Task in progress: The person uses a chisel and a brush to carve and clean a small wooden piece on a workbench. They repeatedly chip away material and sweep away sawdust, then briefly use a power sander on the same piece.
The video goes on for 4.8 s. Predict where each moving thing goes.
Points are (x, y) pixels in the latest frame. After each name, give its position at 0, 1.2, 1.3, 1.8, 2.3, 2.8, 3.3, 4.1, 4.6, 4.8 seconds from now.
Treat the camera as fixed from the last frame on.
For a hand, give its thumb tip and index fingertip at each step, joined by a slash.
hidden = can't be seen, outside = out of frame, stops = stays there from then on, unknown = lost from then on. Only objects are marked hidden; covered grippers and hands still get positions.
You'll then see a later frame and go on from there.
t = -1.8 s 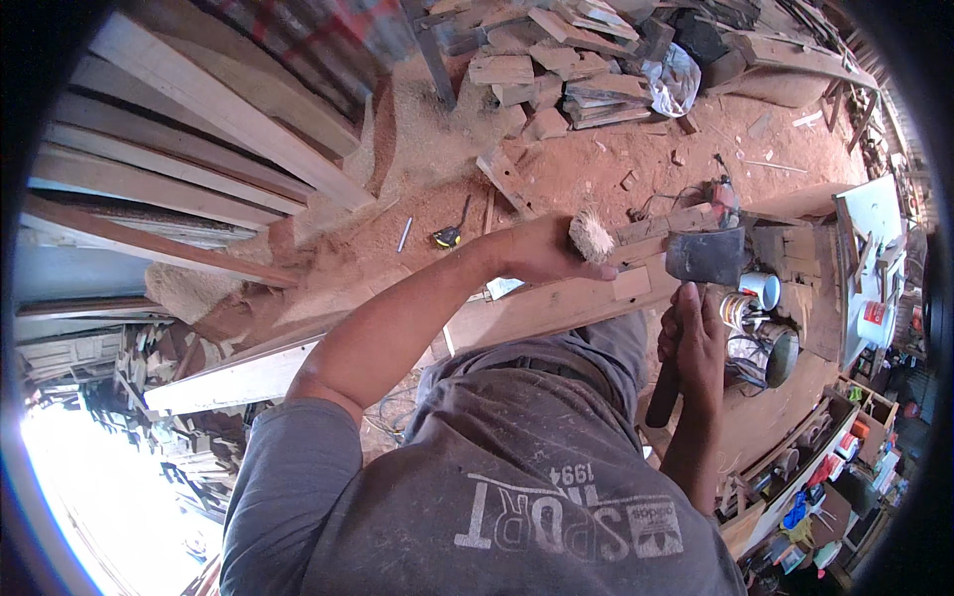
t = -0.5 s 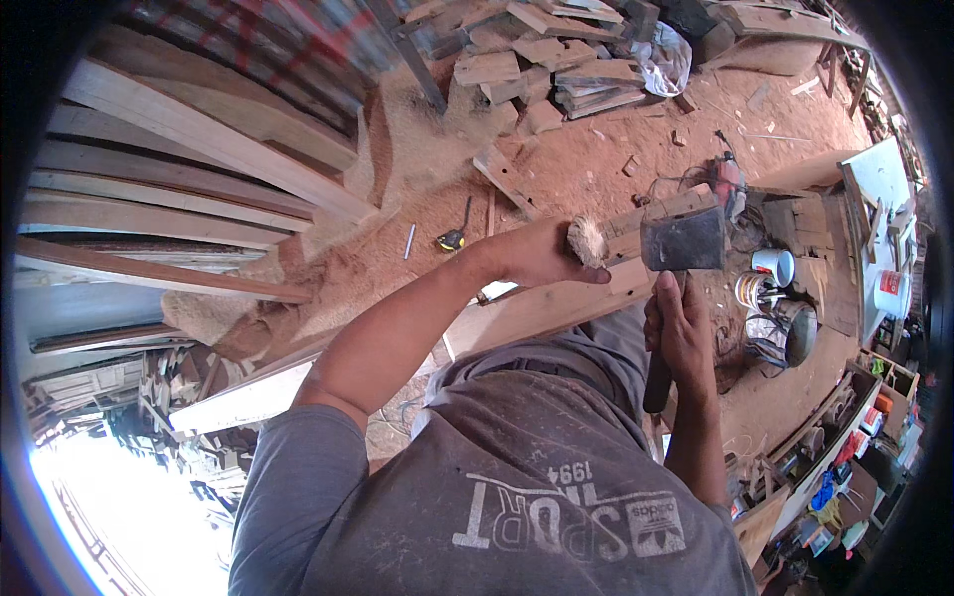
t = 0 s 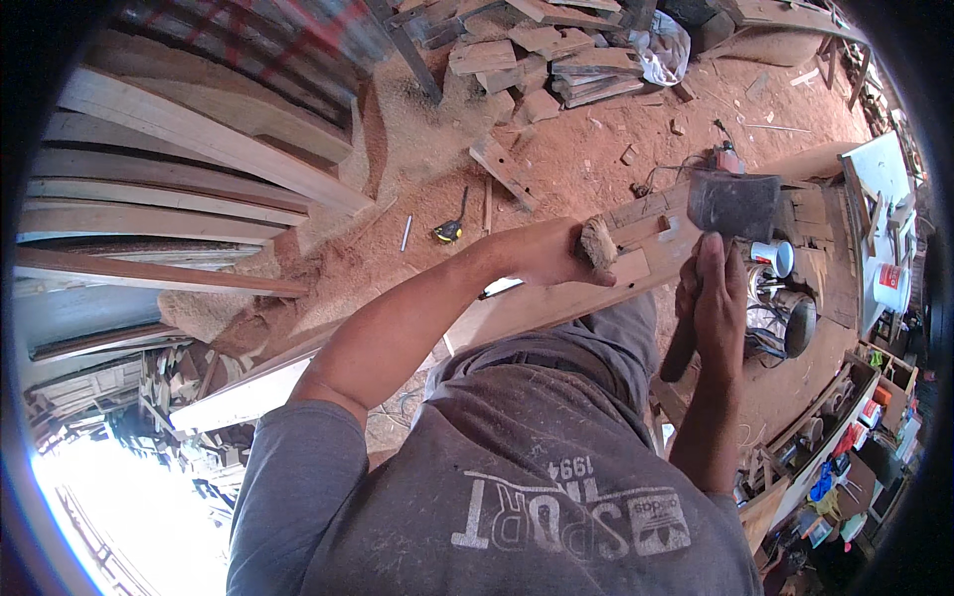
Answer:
chisel with frayed wooden handle: (593, 246) (491, 223) (498, 236) (508, 231) (488, 242) (459, 264) (458, 292) (570, 238) (575, 246) (580, 243)
hatchet with dark head and wooden handle: (726, 222) (656, 258) (656, 257) (642, 261) (630, 255) (559, 247) (463, 274) (673, 258) (640, 237) (696, 231)
left hand: (613, 292)/(605, 249) (539, 264)/(521, 256) (548, 286)/(527, 269) (548, 275)/(532, 218) (528, 276)/(512, 242) (499, 293)/(493, 241) (495, 279)/(484, 250) (601, 278)/(585, 248) (597, 279)/(592, 246) (597, 277)/(597, 245)
right hand: (695, 241)/(682, 254) (643, 279)/(641, 294) (642, 282)/(640, 297) (629, 287)/(630, 295) (615, 283)/(617, 290) (468, 326)/(489, 279) (482, 326)/(510, 276) (655, 282)/(650, 290) (640, 260)/(642, 247) (637, 265)/(645, 253)

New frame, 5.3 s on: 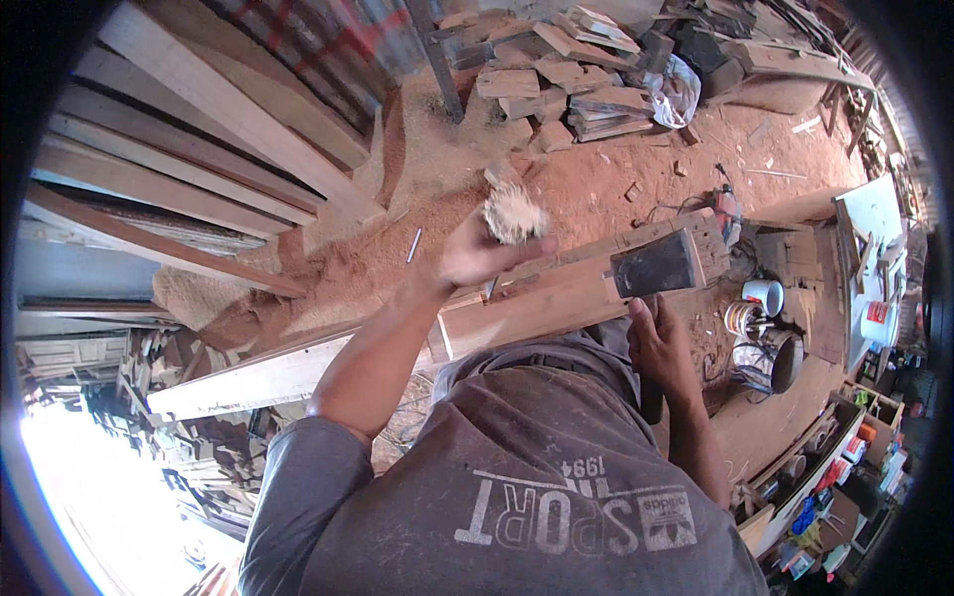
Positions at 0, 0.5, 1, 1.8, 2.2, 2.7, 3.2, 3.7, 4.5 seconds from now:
chisel with frayed wooden handle: (510, 221) (495, 243) (480, 276) (473, 302) (503, 212) (587, 262) (585, 262) (579, 266) (510, 243)
hatchet with dark head and wooden handle: (653, 276) (624, 245) (488, 245) (504, 265) (648, 262) (697, 254) (714, 261) (651, 244) (664, 225)
left hand: (553, 249)/(536, 233) (539, 266)/(519, 252) (524, 284)/(523, 236) (515, 284)/(509, 269) (551, 233)/(537, 214) (609, 290)/(595, 266) (601, 295)/(601, 269) (598, 303)/(600, 269) (545, 274)/(526, 241)
right hand: (634, 301)/(632, 302) (610, 284)/(609, 285) (503, 285)/(537, 247) (522, 312)/(536, 268) (625, 297)/(629, 290) (676, 274)/(669, 283) (651, 288)/(654, 280) (633, 272)/(640, 271) (645, 244)/(650, 249)

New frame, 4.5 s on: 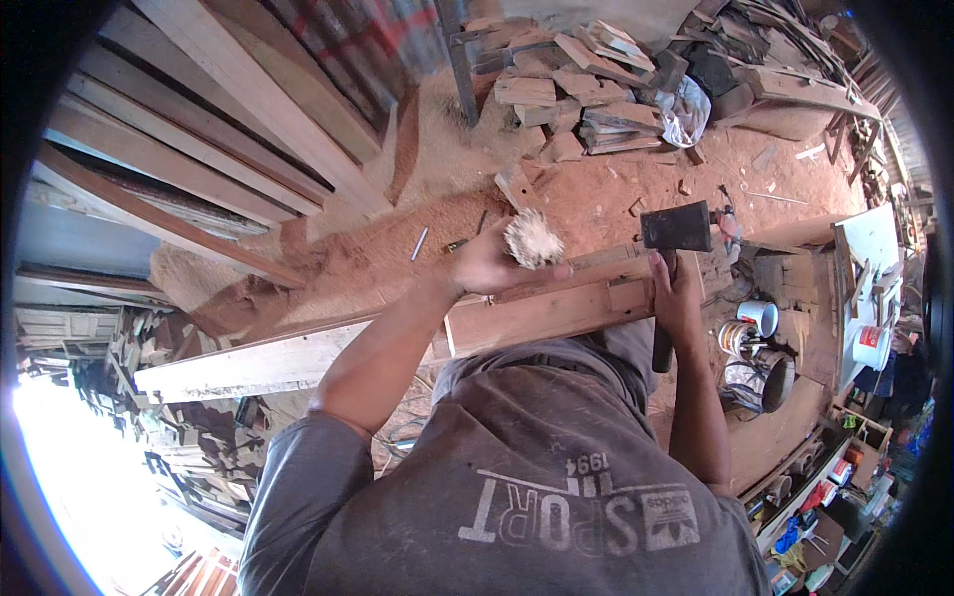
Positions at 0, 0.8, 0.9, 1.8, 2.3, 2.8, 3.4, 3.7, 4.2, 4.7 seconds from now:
chisel with frayed wooden handle: (531, 243) (502, 250) (497, 253) (436, 235) (503, 236) (499, 224) (501, 230) (502, 235) (472, 285) (494, 214)
hatchet with dark head and wooden handle: (674, 240) (656, 156) (714, 114) (634, 245) (624, 252) (626, 212) (629, 202) (630, 188) (513, 233) (600, 253)
left hand: (564, 275)/(545, 243) (541, 281)/(528, 269) (536, 281)/(527, 268) (488, 214)/(478, 228) (547, 260)/(527, 247) (540, 247)/(528, 241) (546, 235)/(522, 243) (547, 240)/(521, 249) (521, 275)/(521, 245) (530, 244)/(527, 228)
right hand: (655, 256)/(658, 262) (641, 201)/(627, 206) (639, 198)/(618, 193) (618, 265)/(622, 265) (611, 274)/(613, 278) (607, 245)/(610, 254) (613, 234)/(611, 246) (615, 217)/(612, 235) (535, 276)/(567, 248) (593, 298)/(613, 286)

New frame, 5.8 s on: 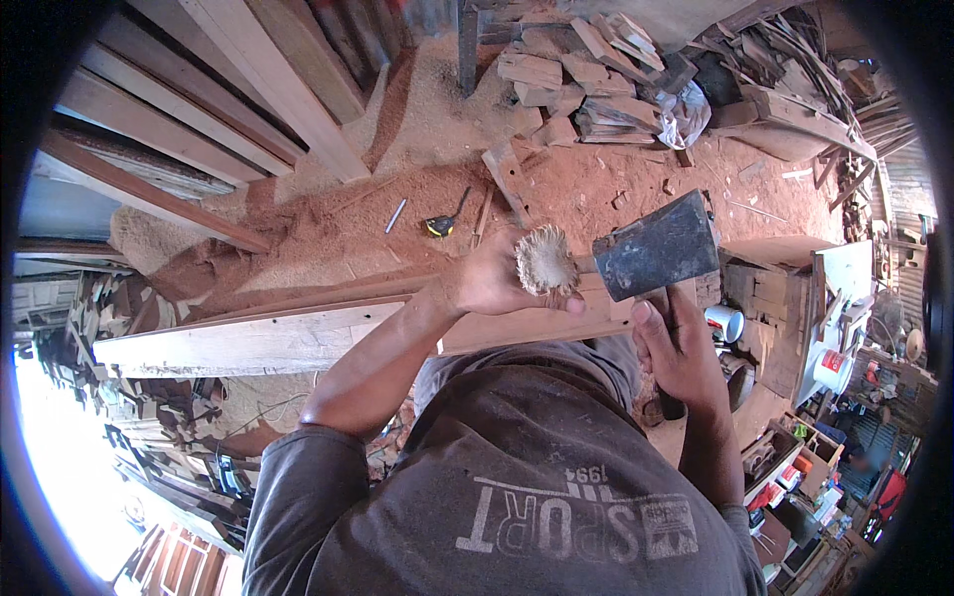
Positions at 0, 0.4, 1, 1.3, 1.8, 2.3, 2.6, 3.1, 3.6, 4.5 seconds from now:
chisel with frayed wooden handle: (546, 262) (548, 263) (521, 291) (493, 267) (445, 228) (498, 222) (483, 206) (480, 199) (480, 200) (489, 273)
hatchet with dark head and wooden handle: (657, 261) (658, 255) (609, 252) (540, 281) (622, 247) (652, 234) (636, 225) (636, 249) (639, 244) (644, 236)
left hand: (576, 314)/(559, 281) (575, 312)/(565, 287) (562, 311)/(566, 272) (528, 308)/(539, 263) (500, 220)/(482, 223) (539, 208)/(527, 216) (514, 180)/(506, 191) (505, 171)/(501, 182) (505, 166)/(497, 167) (496, 290)/(484, 274)
right hand: (636, 304)/(639, 306) (639, 301)/(642, 293) (602, 310)/(622, 282) (550, 340)/(581, 305) (596, 298)/(606, 275) (624, 267)/(628, 267) (618, 260)/(624, 266) (614, 280)/(619, 279) (617, 272)/(624, 279) (618, 267)/(624, 267)

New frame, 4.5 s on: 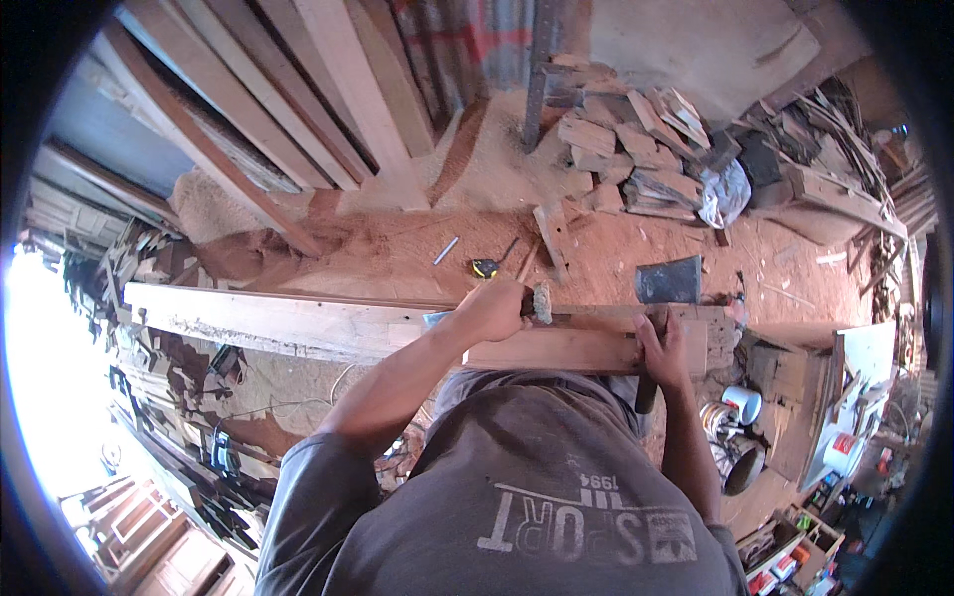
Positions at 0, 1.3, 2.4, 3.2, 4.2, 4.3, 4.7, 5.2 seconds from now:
chisel with frayed wooden handle: (522, 307) (388, 328) (348, 306) (346, 316) (353, 332) stops
hatchet with dark head and wooden handle: (665, 292) (731, 320) (591, 348) stops
thin wooden strip: (528, 261) (528, 261) (528, 261) (538, 276) (443, 229) (442, 242) (480, 275) (502, 294)
left hand: (525, 322)/(517, 307) (398, 367)/(401, 304) (363, 310)/(354, 287) (367, 322)/(356, 297) (381, 345)/(374, 314) (384, 349)/(379, 318) (379, 364)/(373, 319) (490, 322)/(492, 315)
right hand: (638, 319)/(644, 321) (710, 323)/(713, 312) (615, 321)/(612, 302) (526, 288)/(528, 283) (473, 281)/(468, 264) (474, 301)/(465, 285) (489, 336)/(483, 316) (500, 366)/(511, 336)

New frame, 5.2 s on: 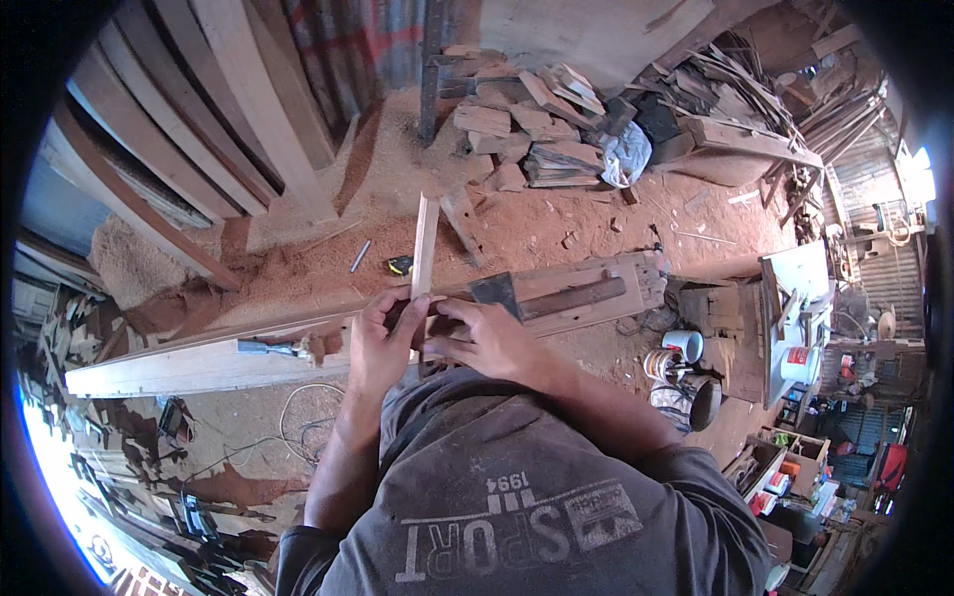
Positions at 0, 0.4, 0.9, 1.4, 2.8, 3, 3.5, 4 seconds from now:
hatchet with dark head and wooden handle: (541, 305) (544, 320) (664, 290) (646, 283) (651, 277) stops
thin wooden strip: (423, 273) (466, 258) (549, 272) (541, 275) (569, 279) stops
left hand: (417, 301)/(417, 295) (452, 287)/(442, 274) (535, 278)/(531, 267) (528, 276)/(526, 266) (535, 291)/(534, 277) stops
right hand: (437, 341)/(441, 312) (555, 347)/(567, 314) (658, 328)/(671, 321) (636, 322)/(654, 311) (592, 299)/(597, 269) stops

